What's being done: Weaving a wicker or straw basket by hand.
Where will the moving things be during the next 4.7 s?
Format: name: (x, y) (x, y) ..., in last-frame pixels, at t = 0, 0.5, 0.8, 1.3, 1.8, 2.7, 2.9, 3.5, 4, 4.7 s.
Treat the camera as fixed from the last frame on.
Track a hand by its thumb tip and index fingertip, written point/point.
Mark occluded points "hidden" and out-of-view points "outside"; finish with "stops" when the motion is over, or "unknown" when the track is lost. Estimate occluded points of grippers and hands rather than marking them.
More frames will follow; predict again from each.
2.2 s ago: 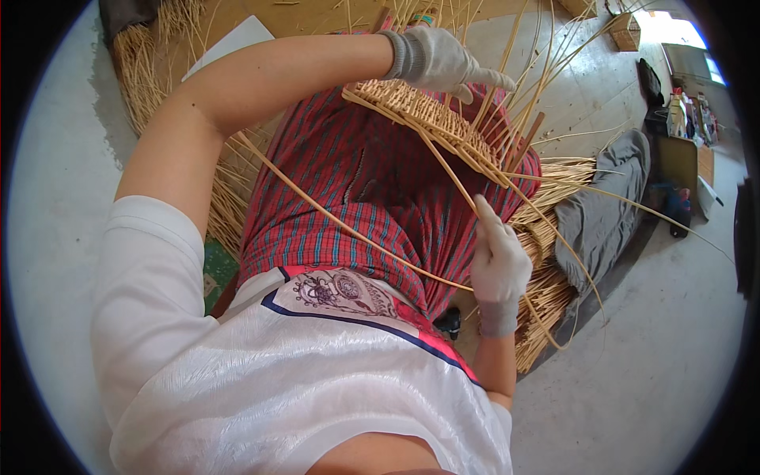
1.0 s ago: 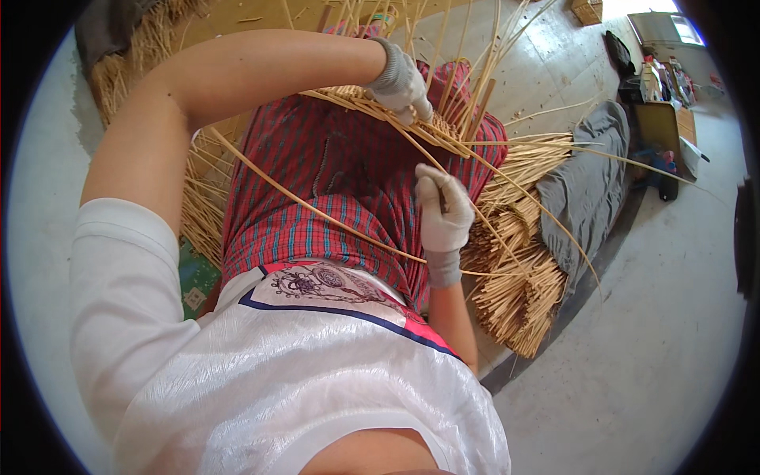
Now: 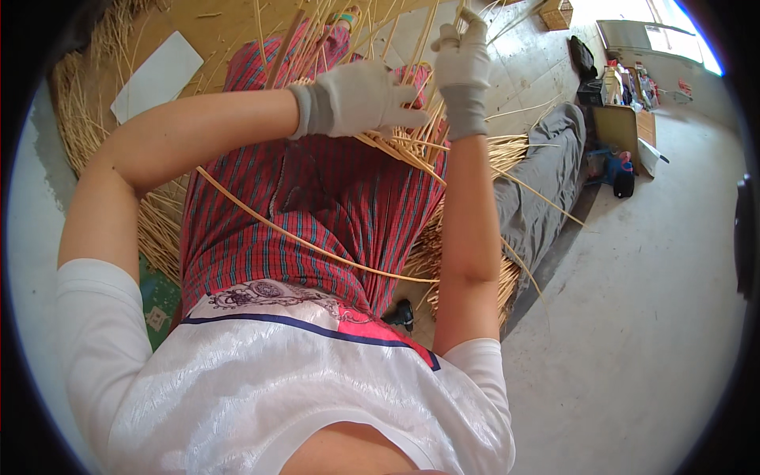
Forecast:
partly woven wicker basket: (374, 128) (369, 125) (362, 121) (352, 117) (345, 119) (348, 116) (346, 117) (351, 121) (350, 131) (358, 126)
long wicker strand: (303, 243) (303, 243) (303, 243) (294, 235) (422, 209) (428, 229) (406, 237) (484, 208) (467, 157) hidden
left hand: (383, 127)/(423, 120) (384, 122)/(436, 118) (377, 117)/(435, 108) (378, 119)/(437, 104) (370, 116)/(418, 140) (387, 123)/(415, 139) (382, 123)/(410, 140) (389, 137)/(415, 150) (391, 153)/(410, 145) (384, 141)/(397, 133)
right hand: (432, 31)/(464, 3) (440, 181)/(471, 172) (383, 149)/(415, 139) (252, 216)/(233, 167) (411, 218)/(408, 195) (396, 207)/(400, 194) (405, 254)/(403, 257) (477, 207)/(486, 206) (480, 143)/(484, 131) (422, 74)/(465, 32)

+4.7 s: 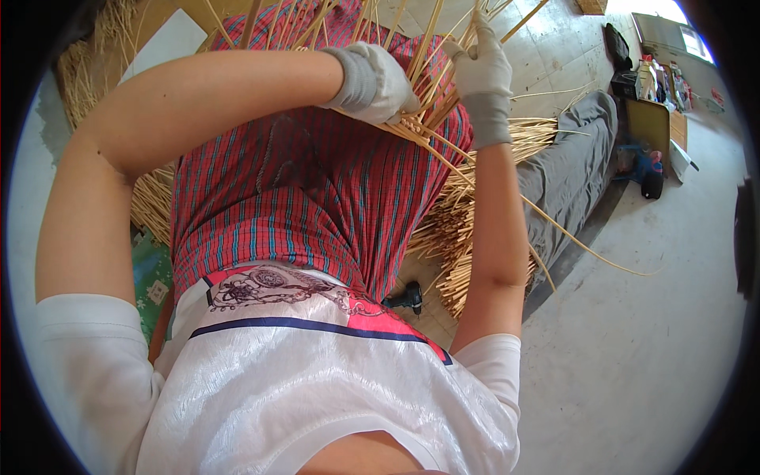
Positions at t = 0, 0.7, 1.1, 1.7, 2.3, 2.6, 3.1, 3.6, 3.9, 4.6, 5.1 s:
partly woven wicker basket: (356, 97) (331, 87) (339, 41) (322, 76) (339, 74) (346, 68) (349, 67) (347, 66) (360, 60) (320, 71) (365, 139)
left hand: (386, 115)/(403, 107) (382, 123)/(412, 102) (399, 41)/(421, 12) (401, 130)/(410, 92) (414, 113)/(395, 119) (417, 115)/(404, 114) (409, 125)/(402, 118) (390, 148)/(396, 123) (394, 147)/(398, 122) (361, 101)/(357, 88) (301, 227)/(302, 200)
right hand: (430, 40)/outside (411, 136)/(454, 103) (432, 66)/(460, 57) (418, 140)/(424, 141) (417, 155)/(413, 139) (441, 179)/(443, 136) (426, 160)/(430, 161) (448, 156)/(438, 121) (413, 97)/(439, 9) (399, 133)/(501, 90) (423, 190)/(432, 181)

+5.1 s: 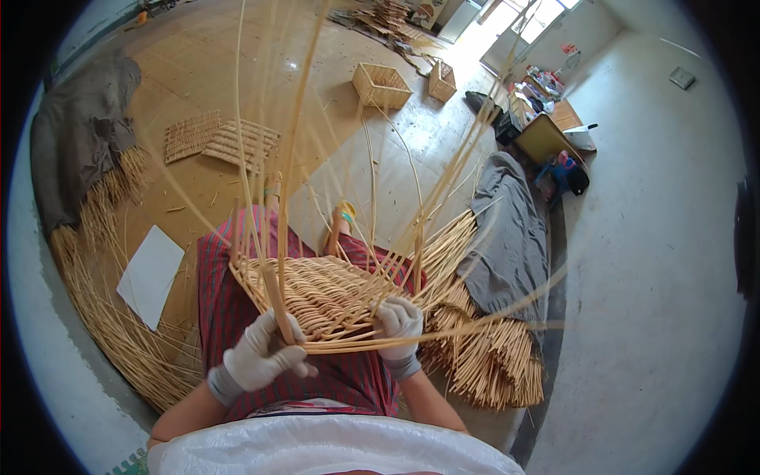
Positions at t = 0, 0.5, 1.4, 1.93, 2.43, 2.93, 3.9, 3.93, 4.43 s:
partly woven wicker basket: (318, 297) (291, 284) (276, 284) (271, 284) (290, 284) (282, 279) stops
left hand: (299, 355)/(294, 338) (251, 293)/(250, 288) (266, 294)/(255, 289) (270, 286)/(247, 290) (265, 281)/(248, 284) (268, 285)/(250, 290) (246, 285)/(230, 262) (250, 286)/(239, 260) (272, 294)/(284, 278)
right hand: (374, 317)/(375, 307) (320, 313)/(321, 294) (270, 233)/(263, 246) (262, 253)/(266, 245) (316, 327)/(304, 325) (300, 292)/(310, 266) (255, 211)/(259, 224) (255, 212)/(260, 224) (257, 222)/(266, 228)

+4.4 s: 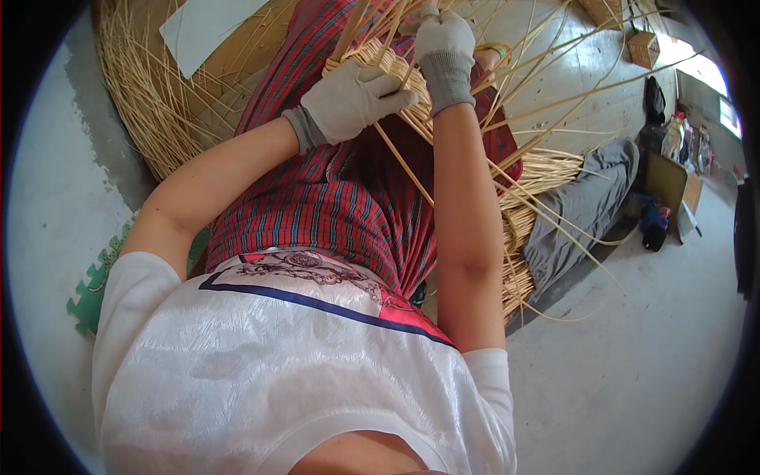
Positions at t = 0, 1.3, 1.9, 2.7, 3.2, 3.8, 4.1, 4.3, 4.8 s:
partly woven wicker basket: (401, 85) (425, 113) (407, 98) (415, 109) (409, 102) (407, 96) (411, 102) (414, 100) (419, 95)
left hand: (382, 105)/(411, 95) (378, 93)/(403, 92) (410, 121)/(436, 100) (406, 126)/(427, 113) (399, 121)/(418, 113) (434, 140)/(457, 123) (423, 142)/(444, 132) (429, 143)/(447, 132) (430, 148)/(455, 134)
right hand: (418, 9)/(421, 21) (506, 106)/(540, 85) (476, 8)/(473, 9) (477, 180)/(444, 177) (552, 72)/(587, 71) (503, 173)/(497, 163) (480, 195)/(449, 189) (519, 220)/(552, 215) (523, 39)/(528, 28)

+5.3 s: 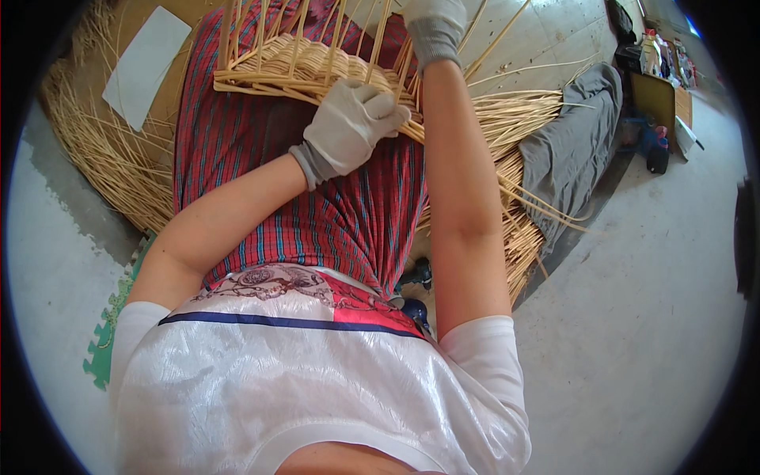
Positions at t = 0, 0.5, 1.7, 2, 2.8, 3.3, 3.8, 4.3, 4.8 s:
partly woven wicker basket: (318, 74) (318, 77) (296, 65) (298, 68) (303, 66) (319, 61) (293, 72) (299, 69) (310, 63)
left hand: (391, 132)/(406, 112) (396, 123)/(401, 108) (383, 87)/(394, 67) (404, 73)/(407, 51) (445, 77)/(419, 88) unknown
right hand: outside (472, 123)/(463, 125) (403, 106)/(436, 76) (408, 98)/(440, 87) (409, 126)/(417, 128) (410, 108)/(419, 113) (392, 132)/(416, 121) (411, 134)/(412, 121) (422, 125)/(447, 55)

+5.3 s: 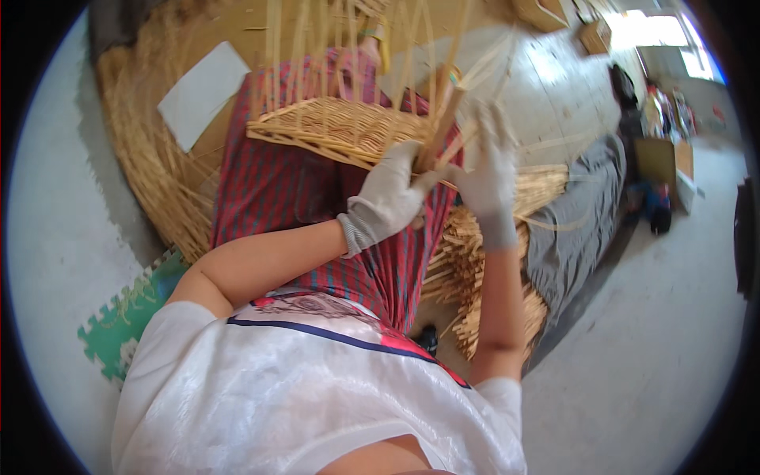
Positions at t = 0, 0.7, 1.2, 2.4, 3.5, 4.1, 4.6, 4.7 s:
partly woven wicker basket: (344, 133) (375, 162) (375, 141) (357, 130) (367, 143) (356, 132) (347, 132) (348, 131)
left hand: (435, 171)/(431, 151) (329, 269)/(332, 253) (307, 150)/(308, 134) (326, 149)/(315, 138) (332, 133)/(312, 128) (337, 138)/(311, 128) (320, 163)/(342, 131) (338, 165)/(362, 143)
right hand: (437, 171)/(485, 108) (438, 239)/(453, 228) (369, 212)/(403, 171) (406, 56)/(379, 61) (477, 110)/(512, 92) (390, 87)/(380, 91) (345, 60)/(340, 64) (342, 59)/(339, 63)

